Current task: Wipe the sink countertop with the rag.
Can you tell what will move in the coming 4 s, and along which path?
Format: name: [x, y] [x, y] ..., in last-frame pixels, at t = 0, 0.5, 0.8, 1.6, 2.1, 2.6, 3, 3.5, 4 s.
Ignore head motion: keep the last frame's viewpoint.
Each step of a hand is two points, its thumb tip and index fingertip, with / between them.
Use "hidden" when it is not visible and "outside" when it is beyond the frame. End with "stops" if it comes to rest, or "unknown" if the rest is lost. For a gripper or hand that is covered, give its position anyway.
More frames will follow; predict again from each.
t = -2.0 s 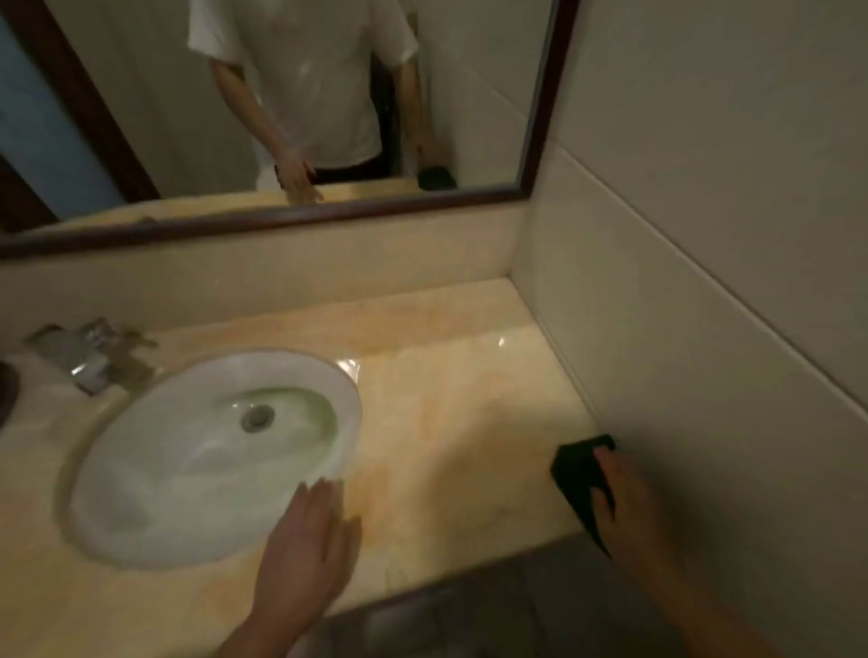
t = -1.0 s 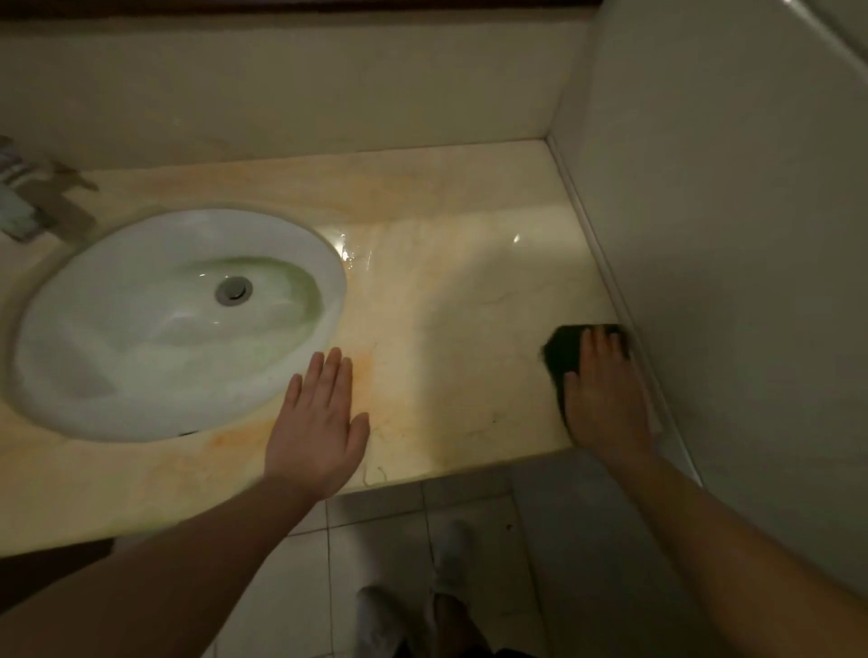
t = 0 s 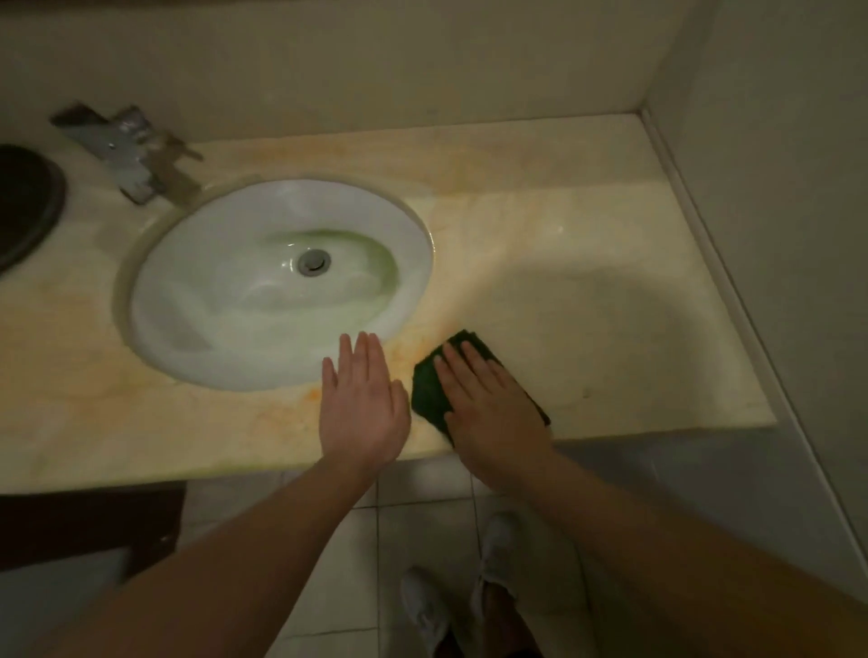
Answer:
dark green rag: [461, 387] [492, 362] [524, 315] [620, 181] [555, 230] [468, 166] [529, 220] [488, 181] [421, 144]
left hand: [391, 381]/[366, 338] [391, 380]/[366, 334] [392, 383]/[366, 338] [484, 295]/[457, 252] [477, 298]/[448, 258] [477, 296]/[449, 254] [469, 286]/[445, 240] [510, 196]/[489, 169] [438, 157]/[417, 128]
right hand: [451, 413]/[447, 365] [482, 385]/[487, 335] [519, 330]/[531, 289] [604, 186]/[625, 158] [555, 246]/[555, 209] [455, 173]/[455, 141] [509, 223]/[531, 188] [540, 194]/[551, 167] [526, 184]/[555, 162]

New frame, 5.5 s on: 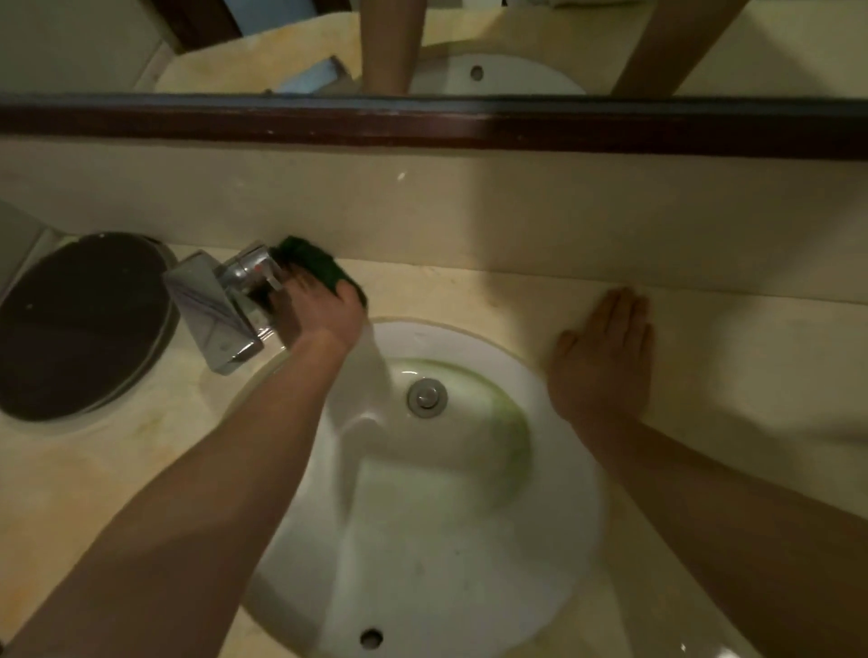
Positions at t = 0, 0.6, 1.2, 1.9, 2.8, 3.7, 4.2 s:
dark green rag: [315, 277] [586, 311] [634, 436] [668, 394] outside outside outside
left hand: [337, 284]/[283, 264] [627, 343]/[584, 294] [672, 480]/[617, 416] [713, 437]/[667, 371] outside outside outside
right hand: [574, 339]/[621, 304] [749, 389]/[776, 345] [786, 437]/[798, 390] [787, 480]/[803, 420] outside/[675, 633] outside [217, 641]/[259, 571]

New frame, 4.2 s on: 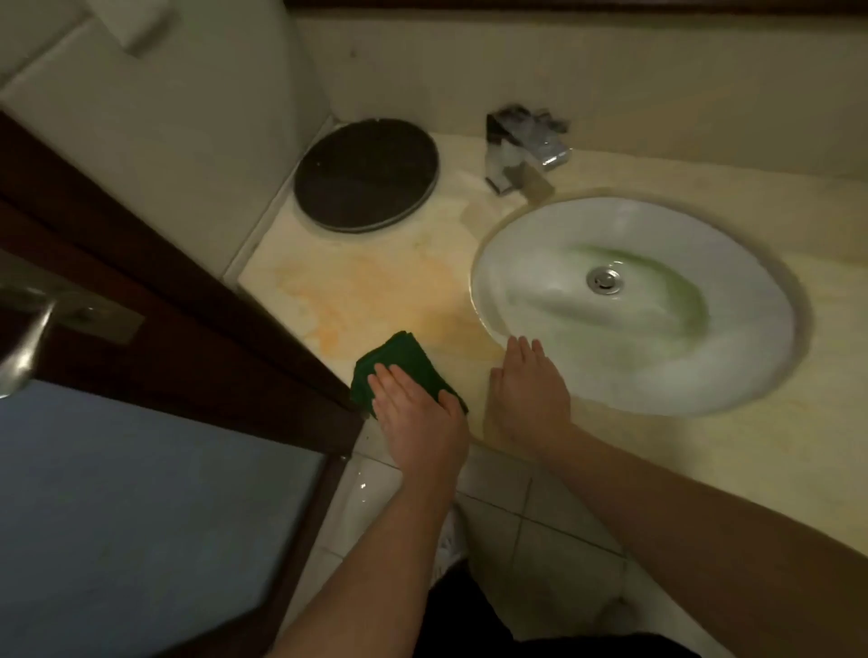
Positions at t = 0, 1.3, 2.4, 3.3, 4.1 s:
dark green rag: [403, 380] [328, 266] [372, 304] [454, 331] [444, 327]
left hand: [440, 394]/[389, 368] [353, 277]/[327, 253] [286, 272]/[269, 250] [321, 277]/[291, 257] [359, 290]/[331, 265]
right hand: [500, 365]/[517, 337] [432, 292]/[449, 261] [347, 327]/[350, 288] [429, 347]/[438, 307] [415, 349]/[424, 309]

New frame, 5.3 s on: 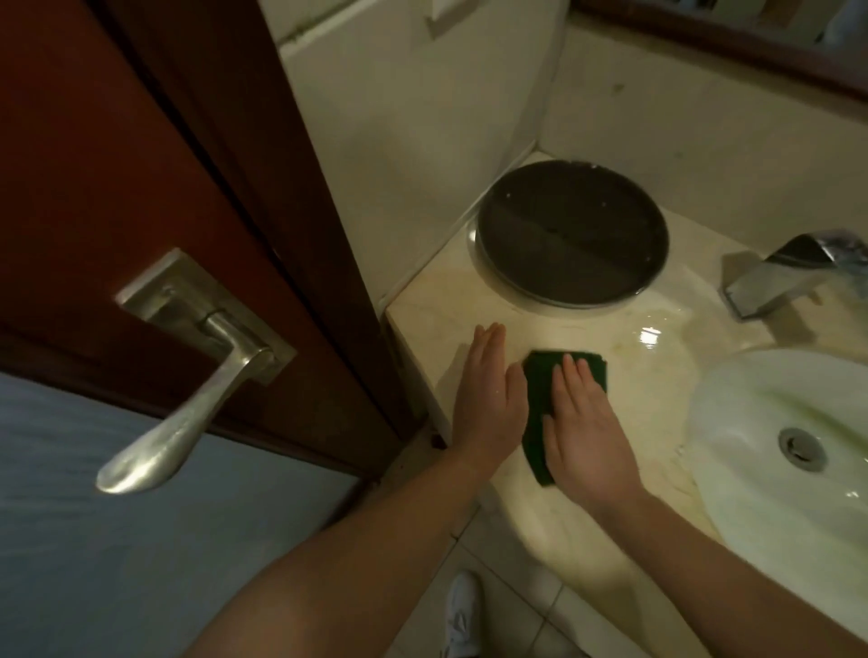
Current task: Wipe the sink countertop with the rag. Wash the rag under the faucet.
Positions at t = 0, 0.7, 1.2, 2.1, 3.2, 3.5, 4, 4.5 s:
dark green rag: [562, 400] [463, 279] [435, 321] [616, 449] outside outside outside outside
left hand: [510, 361]/[497, 323] [486, 279]/[457, 243] [450, 320]/[400, 298] [611, 415]/[619, 408] outside outside outside outside
right hand: [547, 412]/[560, 368] [582, 356]/[588, 325] [584, 358]/[589, 328] [664, 418]/[661, 419] outside outside outside outside

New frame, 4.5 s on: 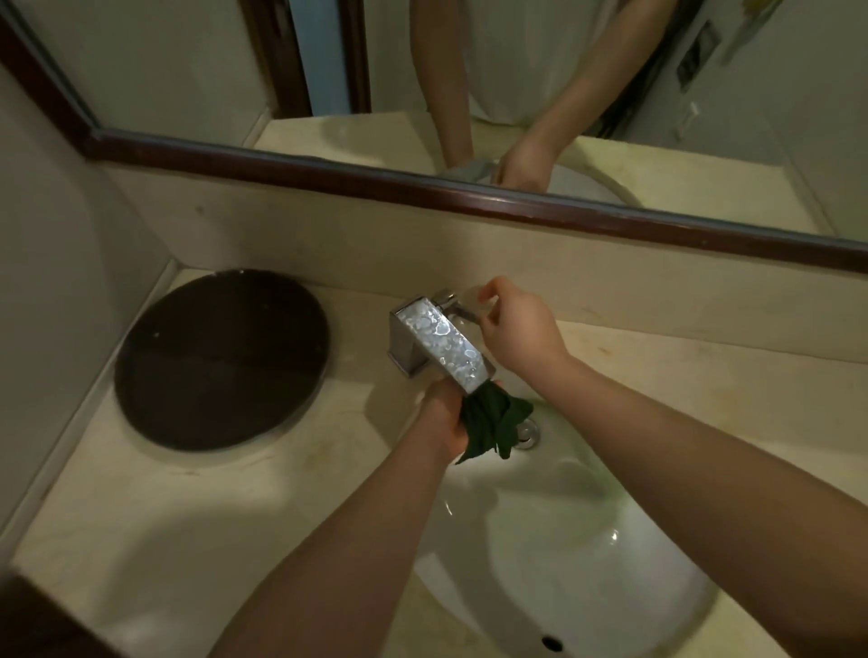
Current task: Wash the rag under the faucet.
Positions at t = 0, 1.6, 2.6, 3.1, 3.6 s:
dark green rag: [492, 421] hidden [488, 427] [477, 407] [476, 407]
left hand: [486, 362]/[492, 367] [445, 367]/[464, 381] [460, 378]/[471, 376] [448, 368]/[464, 369] [450, 358]/[466, 364]
right hand: [485, 313]/[485, 296] [491, 391]/[486, 394] [506, 411]/[494, 409] [480, 393]/[479, 397] [500, 391]/[485, 399]

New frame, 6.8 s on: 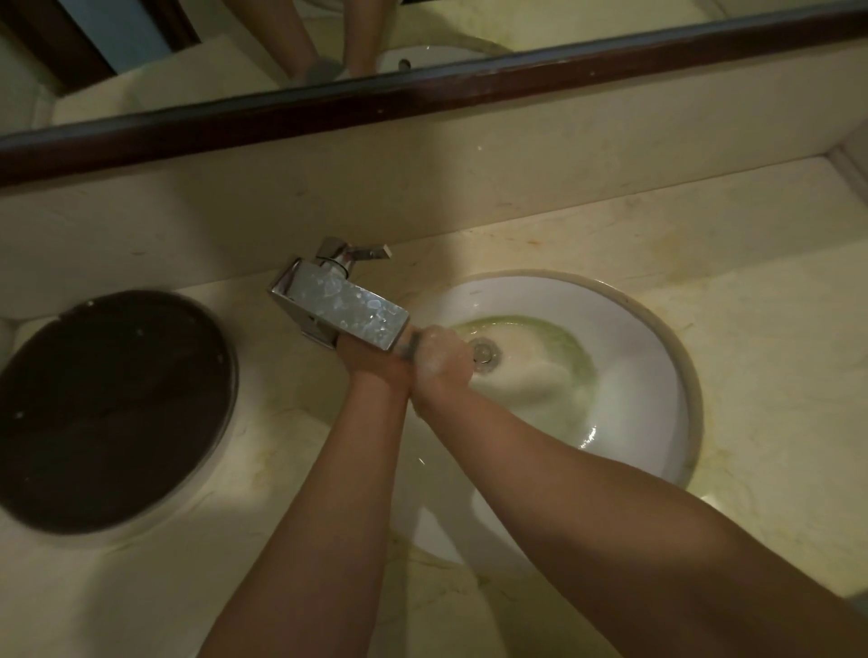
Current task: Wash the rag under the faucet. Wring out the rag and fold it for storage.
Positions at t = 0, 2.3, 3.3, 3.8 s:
dark green rag: [411, 347] [438, 399] [704, 395] [590, 370]
left hand: [359, 323]/[373, 327] [390, 335]/[398, 353] [663, 281]/[659, 337] [553, 281]/[571, 321]
right hand: [428, 341]/[418, 342] [418, 271]/[409, 298] [724, 385]/[624, 398] [604, 420]/[641, 417]

